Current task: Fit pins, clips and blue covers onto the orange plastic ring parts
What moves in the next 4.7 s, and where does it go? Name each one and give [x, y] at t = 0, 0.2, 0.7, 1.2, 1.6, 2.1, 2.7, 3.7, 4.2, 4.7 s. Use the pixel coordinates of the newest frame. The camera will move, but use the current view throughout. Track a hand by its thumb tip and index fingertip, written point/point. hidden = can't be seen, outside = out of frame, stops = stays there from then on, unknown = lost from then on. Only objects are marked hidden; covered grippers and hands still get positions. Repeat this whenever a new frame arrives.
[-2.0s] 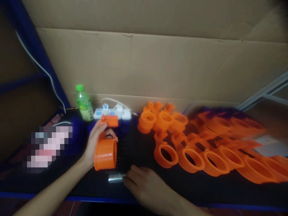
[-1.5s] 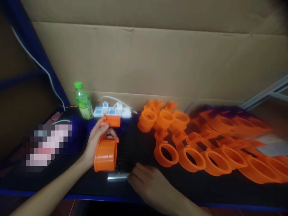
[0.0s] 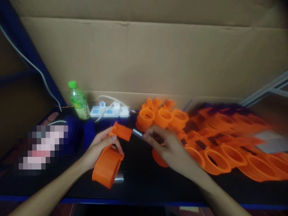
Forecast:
orange plastic ring part: [109, 160] [109, 163] [110, 167] [112, 171] [100, 151] [98, 148] [101, 149] [115, 162] [102, 152] [103, 155]
thin metal blade strip: [138, 133] [139, 135] [139, 137] [127, 133] hidden hidden hidden [118, 126] hidden hidden
left hand: [116, 135]/[123, 133] [118, 137]/[124, 134] [121, 140]/[127, 134] [123, 143]/[128, 136] [106, 124]/[110, 125] [98, 120]/[104, 125] [102, 122]/[106, 123] [120, 135]/[120, 130] [104, 121]/[110, 125] [104, 122]/[113, 125]
right hand: [145, 134]/[146, 138] [146, 136]/[149, 140] [144, 137]/[149, 141] [134, 133]/[136, 136] [126, 125]/[127, 129] [127, 138]/[122, 137] [132, 139]/[125, 136] [127, 133]/[123, 127] [127, 133]/[118, 128] [124, 134]/[120, 134]

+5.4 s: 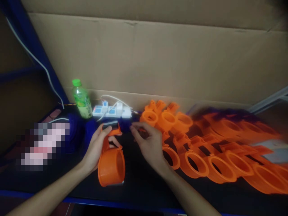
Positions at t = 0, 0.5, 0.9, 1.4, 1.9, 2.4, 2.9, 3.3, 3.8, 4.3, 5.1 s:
orange plastic ring part: [111, 160] [110, 166] [109, 170] [113, 171] [114, 173] [114, 176] [122, 166] [106, 156] [99, 158] [98, 158] [121, 151]
thin metal blade strip: [110, 124] [112, 125] [112, 127] [113, 128] [114, 129] [115, 131] hidden hidden hidden hidden hidden
black pin: [112, 127] [113, 129] [114, 131] [114, 133] [115, 134] [117, 135] hidden hidden hidden hidden hidden
small blue clip: [131, 126] [121, 131] [122, 131] [123, 132] [124, 133] [124, 136] [122, 128] [98, 125] [92, 124] [92, 124] hidden
blue plastic cover: hidden hidden hidden hidden hidden hidden hidden hidden hidden [102, 110] [124, 134]
left hand: [113, 126]/[113, 127] [113, 128]/[117, 133] [115, 130]/[119, 136] [116, 133]/[113, 130] [116, 134]/[112, 128] [116, 135]/[114, 131] [113, 129]/[119, 126] [97, 119]/[114, 124] [90, 117]/[110, 115] [91, 117]/[113, 118] [112, 131]/[112, 120]
right hand: [131, 127]/[130, 126] [127, 140]/[123, 135] [129, 141]/[125, 140] [129, 143]/[125, 143] [130, 143]/[126, 144] [128, 147]/[124, 147] [129, 137]/[123, 134] [123, 123]/[117, 118] unknown

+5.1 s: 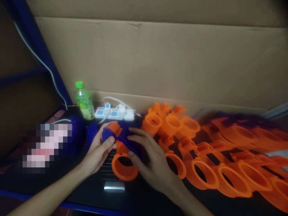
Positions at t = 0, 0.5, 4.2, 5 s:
orange plastic ring part: [123, 157] [124, 159] hidden [210, 137]
orange plastic ring part: [189, 125] [189, 125] [205, 116] [98, 150]
blue plastic cover: [126, 139] [125, 142] hidden [208, 123]
left hand: [114, 135]/[115, 123] [117, 142]/[115, 126] [118, 136]/[126, 132] [91, 117]/[103, 116]
right hand: [131, 152]/[128, 138] [131, 149]/[129, 139] [198, 123]/[200, 105] [121, 184]/[119, 180]

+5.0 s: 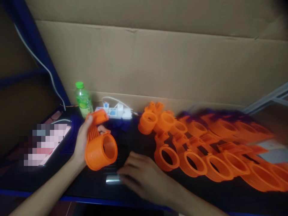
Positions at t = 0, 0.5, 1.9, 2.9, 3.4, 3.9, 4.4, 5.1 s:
orange plastic ring part: [100, 145] hidden [106, 152] [114, 166] [115, 163] [111, 164] [108, 165] [92, 145]
thin metal blade strip: hidden hidden [134, 153] [137, 132] [133, 130] [131, 127] [118, 126] hidden
right hand: [122, 175]/[120, 172] [126, 184]/[128, 187] [142, 151]/[143, 155] [145, 128]/[145, 135] [140, 125]/[143, 136] [139, 124]/[142, 133] [125, 123]/[126, 129] [114, 138]/[113, 137]

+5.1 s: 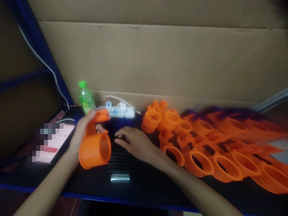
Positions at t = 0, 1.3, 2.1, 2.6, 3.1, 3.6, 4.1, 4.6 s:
orange plastic ring part: [95, 144] [117, 160] [116, 161] [107, 153] [110, 154] [115, 161] [116, 166] [116, 159]
thin metal blade strip: hidden [121, 123] [119, 125] [118, 124] [117, 123] [115, 123] hidden hidden
black pin: hidden [126, 131] [119, 129] hidden hidden hidden hidden hidden
small blue clip: hidden hidden hidden hidden hidden [124, 126] [124, 129] [115, 122]
left hand: [95, 111]/[104, 112] [123, 130]/[122, 127] [125, 133]/[123, 130] [108, 119]/[113, 123] [110, 120]/[113, 124] [117, 124]/[119, 129] [119, 126]/[118, 132] [110, 120]/[116, 124]
right hand: [117, 137]/[116, 136] [135, 135]/[130, 131] [128, 134]/[123, 132] [133, 132]/[127, 126] [132, 130]/[131, 128] [128, 134]/[126, 129] [131, 140]/[124, 135] [131, 140]/[128, 127]

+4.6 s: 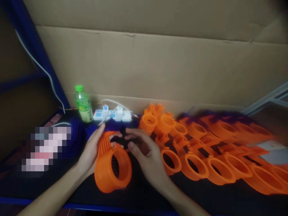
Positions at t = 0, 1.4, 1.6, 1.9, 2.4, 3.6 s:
orange plastic ring part: [112, 164] [115, 182] [113, 178] [117, 149] [120, 153] [125, 154]
small blue clip: [112, 126] [106, 139] [104, 136] hidden hidden hidden
blue plastic cover: hidden hidden [100, 121] [122, 122] [125, 133] [125, 136]
left hand: [107, 124]/[113, 128] [105, 132]/[127, 132] [102, 129]/[123, 128] [98, 121]/[110, 116] [108, 125]/[114, 121] [112, 130]/[116, 128]

